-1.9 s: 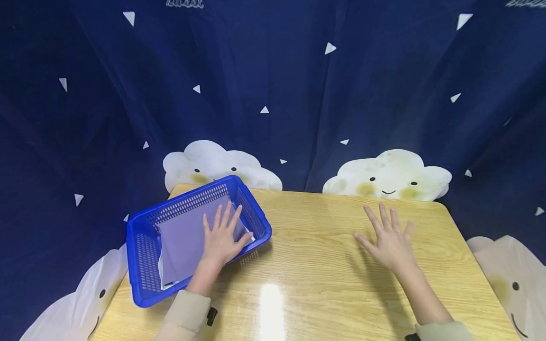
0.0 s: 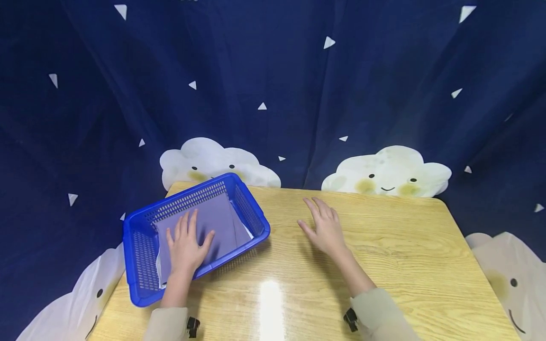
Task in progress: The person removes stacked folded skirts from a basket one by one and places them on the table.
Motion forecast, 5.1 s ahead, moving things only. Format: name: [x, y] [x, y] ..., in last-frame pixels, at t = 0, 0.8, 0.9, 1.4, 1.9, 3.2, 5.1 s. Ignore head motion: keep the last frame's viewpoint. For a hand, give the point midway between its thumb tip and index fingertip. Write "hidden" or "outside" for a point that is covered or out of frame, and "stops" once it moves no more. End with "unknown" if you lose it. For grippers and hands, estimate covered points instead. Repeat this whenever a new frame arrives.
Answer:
left hand: [207, 221] [190, 225] [187, 225] [177, 228] [168, 231] [160, 236] [164, 240]
right hand: [304, 209] [278, 207] [275, 207] [259, 206] [246, 207] [236, 209] [233, 221]

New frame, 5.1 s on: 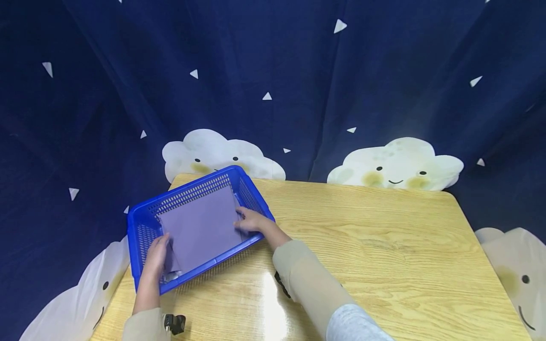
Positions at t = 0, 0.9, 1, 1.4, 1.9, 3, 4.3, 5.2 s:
folded purple skirt: [203, 228] [202, 227] [202, 227] [201, 225] [201, 226] [201, 225] [205, 218] [223, 209]
left hand: [168, 234] [175, 237] [175, 236] [175, 236] [175, 235] [172, 233] [174, 222] [192, 214]
right hand: [237, 215] [234, 218] [234, 217] [235, 217] [236, 216] [234, 211] [239, 201] [257, 198]

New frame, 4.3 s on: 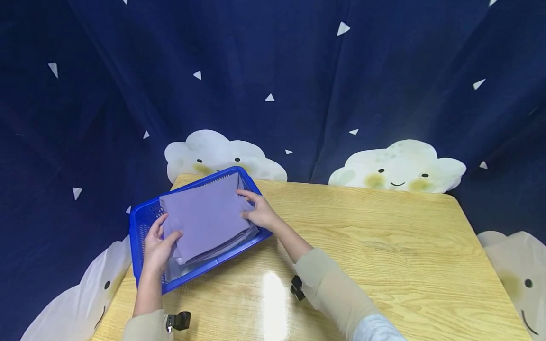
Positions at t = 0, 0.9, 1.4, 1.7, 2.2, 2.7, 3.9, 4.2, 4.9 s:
folded purple skirt: [206, 219] [224, 210] [237, 209] [244, 209] [255, 208] [267, 206] [297, 200] [302, 200] [315, 198]
left hand: [176, 223] [194, 214] [206, 212] [214, 210] [225, 207] [237, 204] [268, 195] [273, 194] [287, 192]
right hand: [241, 202] [259, 199] [271, 200] [278, 200] [289, 200] [301, 201] [332, 198] [337, 198] [349, 199]

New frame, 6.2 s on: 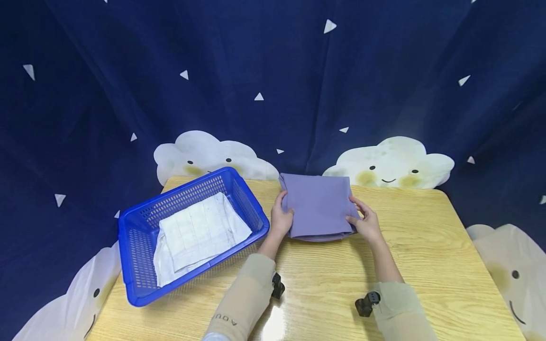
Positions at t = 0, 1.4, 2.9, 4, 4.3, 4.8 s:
right hand: [350, 207] [352, 216] [353, 218] [356, 220] stops

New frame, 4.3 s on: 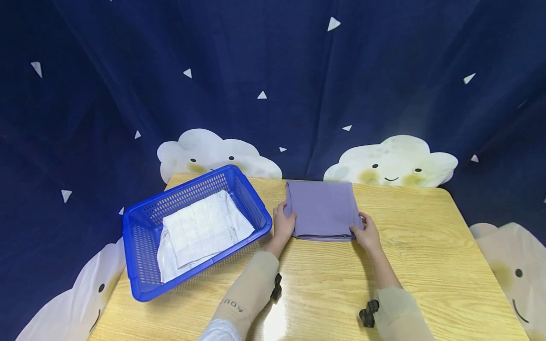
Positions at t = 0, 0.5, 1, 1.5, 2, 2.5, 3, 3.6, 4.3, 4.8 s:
left hand: [292, 207] [297, 207] [304, 209] [300, 208] [280, 204] [254, 202] [224, 202] [195, 209] [166, 220] [162, 227]
right hand: [359, 220] [359, 221] [357, 219] [350, 216] [338, 212] [323, 205] [305, 203] [286, 199] [266, 196] [253, 197]

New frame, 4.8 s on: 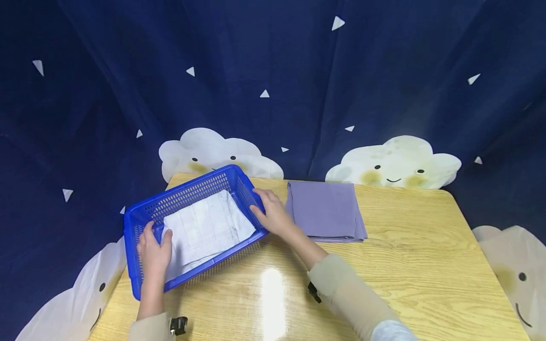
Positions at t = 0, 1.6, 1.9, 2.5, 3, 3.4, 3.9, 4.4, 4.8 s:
right hand: [255, 197] [237, 206] [237, 208] [237, 212] [237, 215] unknown

